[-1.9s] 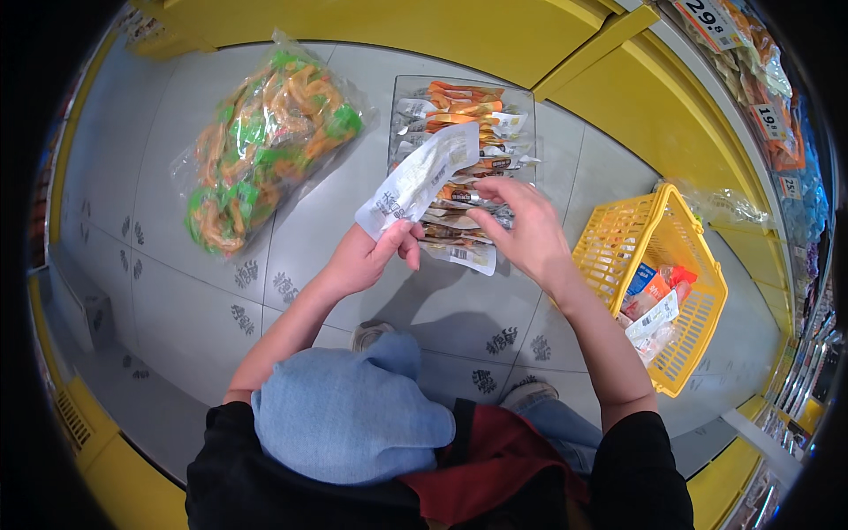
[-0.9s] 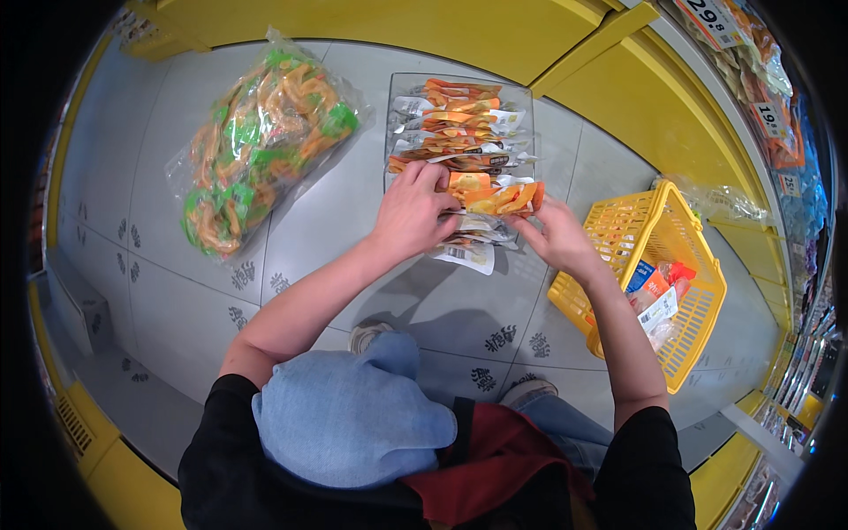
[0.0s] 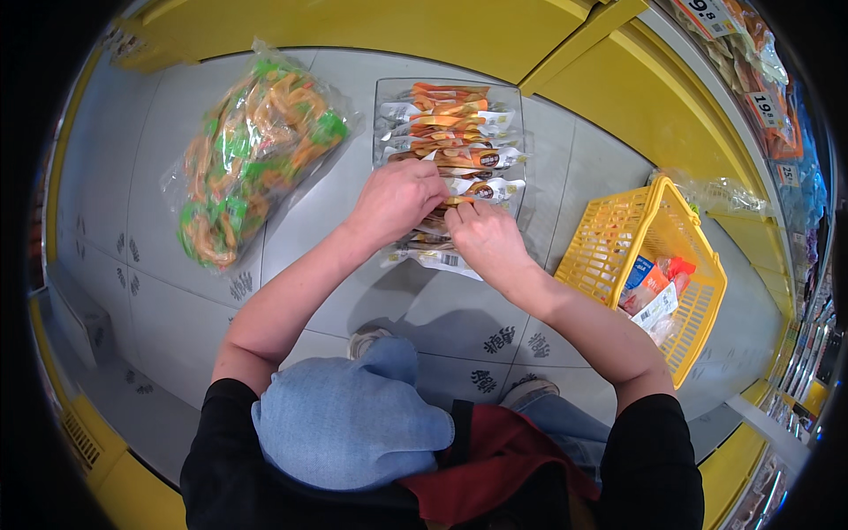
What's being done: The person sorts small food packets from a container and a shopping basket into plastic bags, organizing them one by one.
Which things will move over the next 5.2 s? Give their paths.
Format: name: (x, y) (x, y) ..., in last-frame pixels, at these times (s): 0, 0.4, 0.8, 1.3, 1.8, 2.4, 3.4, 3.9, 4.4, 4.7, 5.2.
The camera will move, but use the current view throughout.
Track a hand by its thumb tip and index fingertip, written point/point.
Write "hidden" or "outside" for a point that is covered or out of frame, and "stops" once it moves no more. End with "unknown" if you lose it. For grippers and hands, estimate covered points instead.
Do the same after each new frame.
bunch of orange and white snack packets: hidden hidden hidden (627, 263) (627, 263) (630, 265) (577, 261) (595, 269) (610, 252) (594, 243) (613, 255)
left hand: (438, 199)/(440, 194) (453, 182)/(455, 133) (452, 182)/(458, 137) (496, 204)/(506, 158) (492, 209)/(497, 145) (469, 226)/(478, 143) unknown
right hand: (464, 229)/(463, 222) (486, 175)/(490, 171) (495, 155)/(498, 147) (672, 273)/(680, 274) (650, 293)/(653, 299) (636, 244)/(630, 243) (568, 241)/(570, 241) (584, 251)/(573, 248) (593, 263)/(599, 227) (575, 251)/(588, 215) (605, 248)/(596, 237)

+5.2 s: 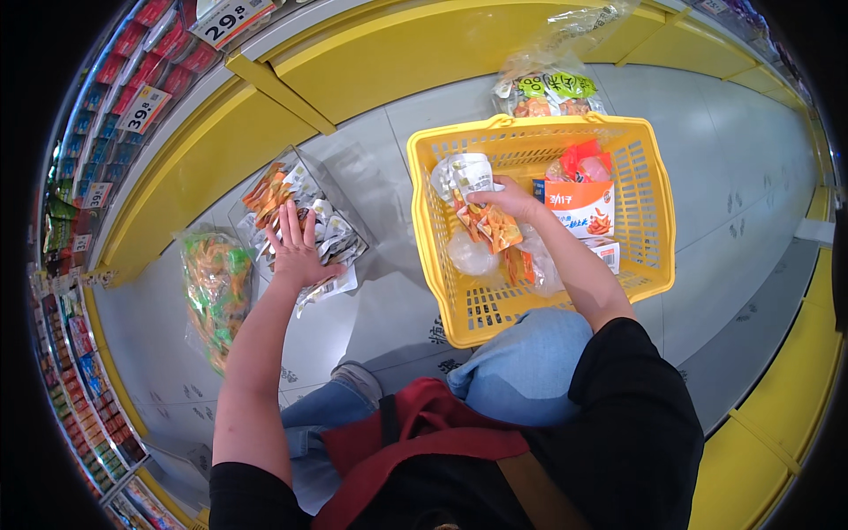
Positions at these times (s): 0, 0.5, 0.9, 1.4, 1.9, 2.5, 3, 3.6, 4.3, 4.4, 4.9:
bunch of orange and white snack packets: (477, 200) (525, 181) (326, 264) (254, 294) (243, 303) (241, 302) (243, 297) (247, 294) (241, 300) (240, 301) (233, 302)
orange and white snack packet: hidden (495, 221) (495, 221) (495, 221) (504, 200) (271, 221) (258, 212) (261, 220) hidden hidden hidden
right hand: (470, 198)/(469, 189) (532, 163)/(510, 161) (312, 247)/(315, 235) (492, 163)/(507, 164) (520, 144)/(525, 118) (287, 190)/(298, 189) (281, 197)/(298, 181) (294, 192)/(307, 174) (275, 222)/(285, 196) (264, 264)/(280, 244) (262, 283)/(269, 269)

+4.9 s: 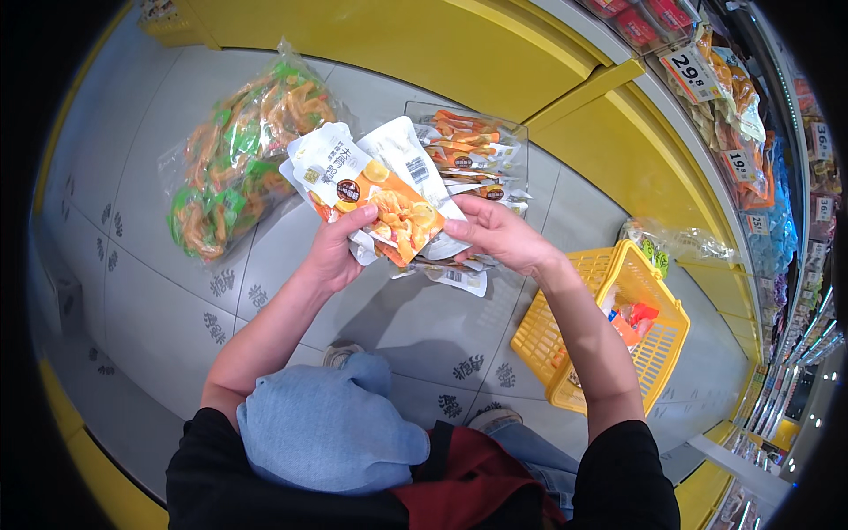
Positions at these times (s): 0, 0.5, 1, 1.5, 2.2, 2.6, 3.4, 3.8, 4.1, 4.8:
bunch of orange and white snack packets: (364, 196) (393, 195) (382, 187) (380, 190) (378, 193) (382, 195) (384, 199) stops
orange and white snack packet: (416, 179) (463, 197) (468, 122) (445, 131) (445, 138) (449, 133) (440, 106) (443, 106) (439, 126) (441, 133)
left hand: (374, 206)/(384, 185) (379, 202)/(398, 188) (379, 202)/(388, 185) (380, 207)/(387, 191) (379, 211)/(383, 196) (384, 215)/(387, 198) (387, 217)/(390, 202) (388, 219)/(390, 203) (390, 220)/(392, 203) (397, 216)/(400, 202)
right hand: (446, 221)/(432, 206) (479, 211)/(458, 189) (489, 133)/(497, 109) (465, 144)/(465, 130) (483, 150)/(481, 140) (486, 138)/(483, 128) (465, 116)/(460, 105) (472, 112)/(466, 104) (469, 134)/(462, 122) (471, 141)/(478, 132)

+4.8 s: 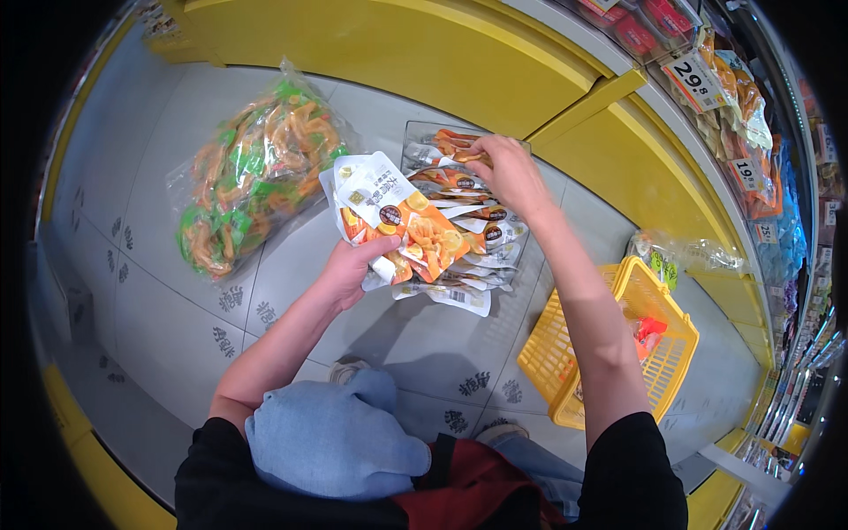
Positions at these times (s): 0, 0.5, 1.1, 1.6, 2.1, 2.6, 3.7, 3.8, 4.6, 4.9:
bunch of orange and white snack packets: (391, 221) (364, 216) (359, 218) (369, 218) (367, 222) (383, 227) (399, 255) (400, 258) (395, 251) (396, 244)
orange and white snack packet: hidden hidden hidden hidden hidden (395, 232) (511, 290) (504, 289) (465, 300) (458, 280)
left hand: (397, 239)/(401, 223) (396, 236)/(398, 215) (390, 235)/(394, 215) (396, 235)/(399, 217) (395, 241)/(397, 219) (394, 241)/(408, 228) (416, 293)/(417, 268) (417, 295)/(417, 269) (416, 288)/(416, 268) (414, 278)/(416, 262)
right hand: (471, 160)/(479, 151) (504, 139)/(502, 133) (492, 149)/(486, 143) (476, 148)/(466, 141) (470, 159)/(466, 157) (463, 163)/(468, 141) (526, 299)/(534, 291) (522, 299)/(530, 292) (493, 328)/(494, 325) (478, 290)/(483, 286)

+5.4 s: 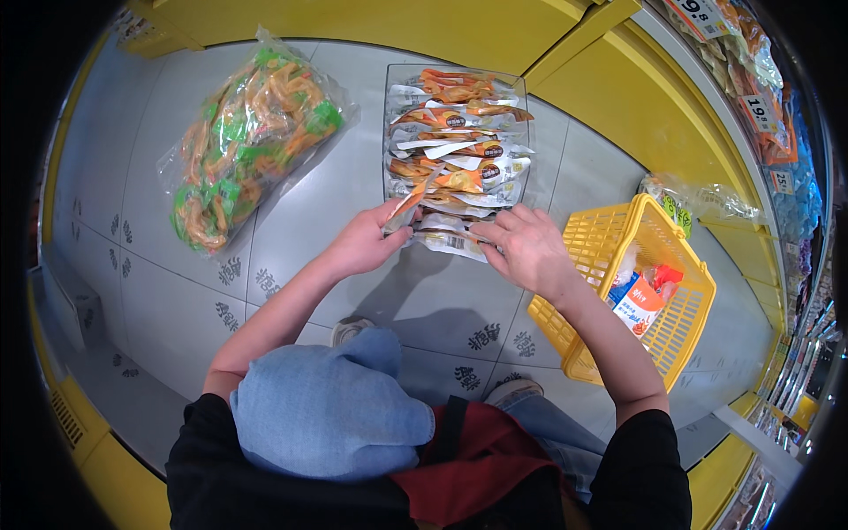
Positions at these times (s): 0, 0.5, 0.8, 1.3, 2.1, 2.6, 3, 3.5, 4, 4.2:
bunch of orange and white snack packets: (411, 200) (414, 218) (413, 209) (412, 220) (384, 188) (405, 258) (405, 252) (404, 253) (402, 263) (403, 233)
orange and white snack packet: (450, 228) (447, 232) (441, 228) (445, 235) (458, 228) (462, 275) (508, 238) (488, 242) (432, 218) hidden
left hand: (408, 231)/(417, 216) (408, 238)/(416, 219) (404, 233)/(411, 215) (405, 237)/(416, 211) (409, 237)/(409, 214) (400, 273)/(405, 259) (398, 273)/(406, 256) (397, 274)/(403, 258) (389, 271)/(400, 257) (396, 255)/(404, 238)
right hand: (494, 247)/(484, 232) (487, 256)/(477, 237) (477, 241)/(465, 228) (475, 242)/(465, 229) (484, 244)/(480, 227) (485, 266)/(469, 257) (497, 249)/(498, 227) (504, 248)/(493, 230) (467, 231)/(459, 218) (468, 236)/(461, 225)

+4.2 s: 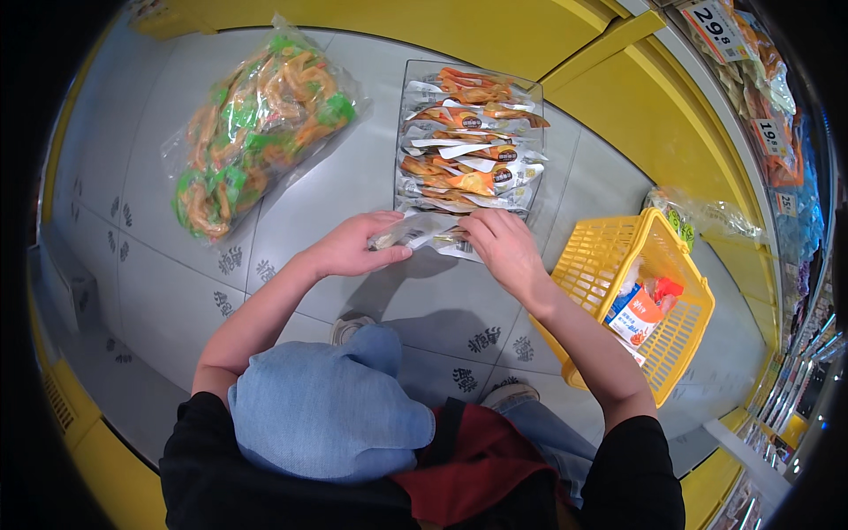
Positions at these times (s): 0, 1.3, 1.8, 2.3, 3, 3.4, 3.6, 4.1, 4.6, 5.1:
clear plastic bin of snack packets: (470, 148) (470, 148) (470, 148) (470, 148) (471, 147) (472, 136) (470, 128) (473, 119) (476, 115) (480, 126)
bunch of orange and white snack packets: (412, 232) (450, 205) (445, 199) hidden hidden hidden hidden hidden hidden hidden
left hand: (405, 254)/(412, 237) (413, 202)/(409, 194) (397, 190)/(397, 187) (390, 192)/(394, 183) (429, 226)/(437, 199) (436, 218)/(446, 188) (440, 208)/(447, 178) (446, 200)/(454, 171) (480, 199)/(508, 146) (440, 148)/(410, 93)
right hand: (477, 239)/(470, 227) (509, 234)/(499, 215) (504, 223)/(494, 202) (487, 211)/(480, 203) (495, 238)/(490, 231) (502, 227)/(499, 221) (505, 216)/(502, 210) (509, 203)/(506, 199) (511, 235)/(525, 207) (574, 297)/(580, 281)

